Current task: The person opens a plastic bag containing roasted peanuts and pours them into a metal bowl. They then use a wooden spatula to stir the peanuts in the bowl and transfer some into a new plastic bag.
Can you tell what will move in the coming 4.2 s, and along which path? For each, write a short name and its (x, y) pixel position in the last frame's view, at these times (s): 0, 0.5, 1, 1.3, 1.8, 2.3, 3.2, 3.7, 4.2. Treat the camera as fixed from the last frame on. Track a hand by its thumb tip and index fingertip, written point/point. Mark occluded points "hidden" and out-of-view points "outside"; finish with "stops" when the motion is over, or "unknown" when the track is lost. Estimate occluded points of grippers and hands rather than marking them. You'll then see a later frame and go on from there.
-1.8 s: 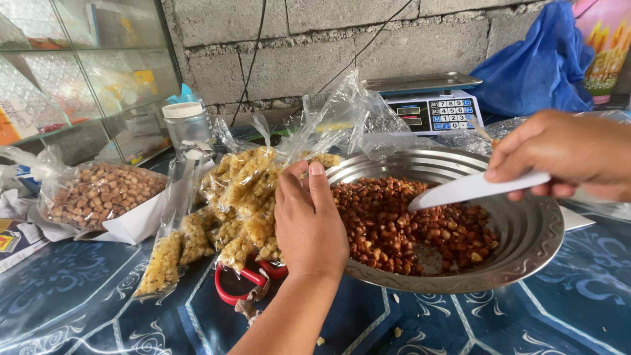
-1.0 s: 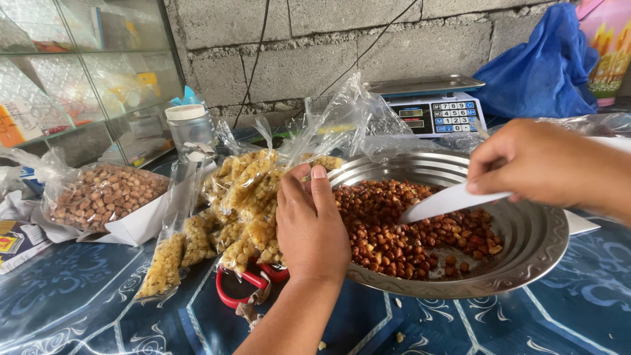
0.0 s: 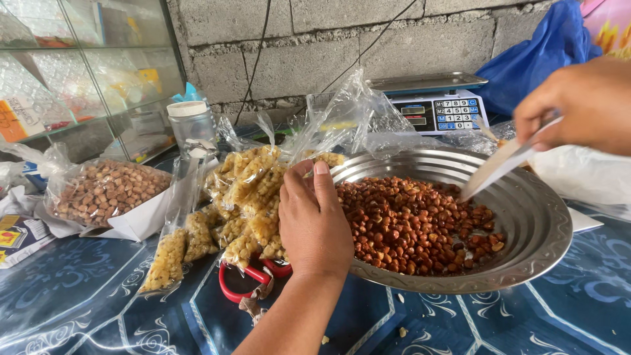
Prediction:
flat pale spatula: (501, 164) (461, 189) (467, 178) (474, 192) (489, 176) (455, 191) (449, 175) (464, 157) (417, 173)
left hand: (321, 168)/(309, 168) (320, 170)/(310, 172) (319, 170)/(309, 171) (320, 169)/(310, 169) (328, 175)/(311, 171) (333, 186)/(311, 171) stops
right hand: (540, 150)/(533, 145) (482, 189)/(477, 183) (495, 165)/(488, 160) (503, 190)/(503, 186) (521, 164)/(517, 158) (480, 180)/(473, 179) (474, 163)/(466, 161) (499, 141)/(492, 135) (434, 164)/(427, 161)

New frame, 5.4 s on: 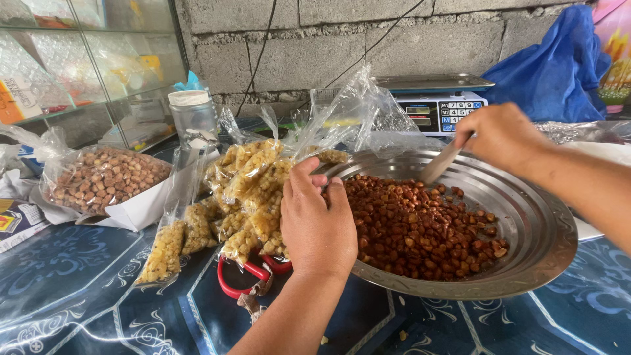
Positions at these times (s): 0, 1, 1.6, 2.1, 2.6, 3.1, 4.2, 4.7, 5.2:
flat pale spatula: (442, 162) (425, 189) (454, 228) (496, 223) (511, 225) stops
pile of roasted peanuts: (416, 229) (425, 232) (415, 230) (427, 232) (457, 248) stops
stack of empty clear plastic bags: hidden hidden hidden hidden outside outside (609, 210) (608, 222) outside
left hand: (335, 182)/(315, 165) (339, 184)/(316, 166) (338, 186)/(314, 166) (337, 183)/(313, 164) (432, 160)/(427, 167) (473, 166)/(467, 161) (458, 183)/(455, 166) (454, 188)/(452, 170) (452, 188)/(451, 173)
right hand: (460, 148)/(453, 151) (437, 188)/(433, 183) (470, 221)/(466, 213) (541, 219)/(517, 215) (554, 149)/(555, 154) (584, 160)/(569, 145) (582, 203)/(602, 189) (557, 222)/(567, 176) outside

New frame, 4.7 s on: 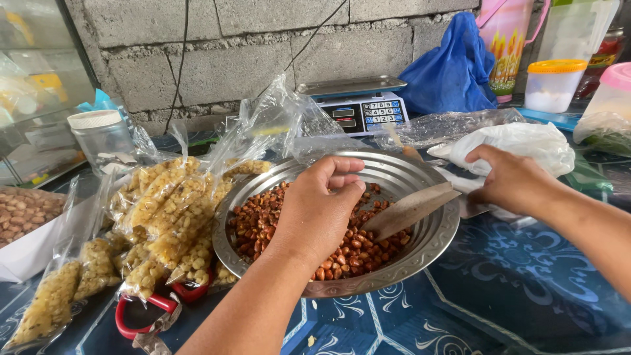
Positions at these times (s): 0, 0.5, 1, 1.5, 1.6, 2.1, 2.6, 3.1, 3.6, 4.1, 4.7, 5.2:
narrow clear plastic bag: hidden hidden (510, 202) (517, 180) (514, 167) (490, 67) (324, 178) (322, 156) (360, 174) (335, 218) (325, 161) (315, 157)
stack of empty clear plastic bags: (488, 200) (503, 214) (503, 214) (503, 214) (503, 214) (503, 214) (503, 214) (503, 214) hidden hidden hidden hidden
left hand: (360, 186)/(360, 169) (358, 186)/(359, 172) (356, 185)/(358, 170) (352, 188)/(353, 174) (352, 186)/(353, 172) (360, 158)/(363, 158) (262, 114)/(308, 130) (185, 125)/(216, 130) (363, 162)/(341, 165) (342, 155)/(335, 171) (324, 150)/(321, 172) (320, 156)/(315, 182)
right hand: (466, 203)/(470, 161) (523, 156)/(524, 150) (506, 200)/(519, 195) (533, 147)/(529, 149) (541, 121)/(537, 119) (480, 61)/(475, 54) (353, 206)/(348, 195) (406, 154)/(402, 157) (355, 183)/(355, 157) (373, 157)/(364, 175) (352, 160)/(353, 178) (344, 167)/(349, 190)

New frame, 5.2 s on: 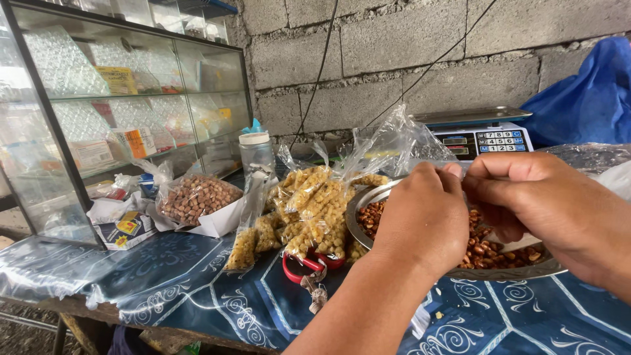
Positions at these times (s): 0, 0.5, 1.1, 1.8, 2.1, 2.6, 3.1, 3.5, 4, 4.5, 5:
narrow clear plastic bag: (439, 173) (440, 175) (446, 176) (444, 252) (431, 294) (436, 214) (436, 251) (423, 261) (417, 292) (422, 296) (427, 312)
left hand: (448, 170)/(437, 193) (448, 172)/(436, 196) (444, 160)/(447, 194) (463, 188)/(460, 215) (467, 193)/(470, 205) (324, 137)/(328, 138) (470, 162)/(458, 173) (436, 180)/(417, 211) (471, 203)/(444, 223) (455, 199)/(435, 215) (451, 184)/(441, 200)
right hand: (464, 183)/(467, 203) (460, 179)/(469, 200) (470, 183)/(473, 205) (528, 132)/(486, 177) (491, 155)/(470, 192) (473, 197)/(466, 205) (460, 225)/(448, 242) (495, 219)/(470, 219) (465, 223)/(462, 213) (477, 199)/(473, 219) (459, 191)/(458, 211)

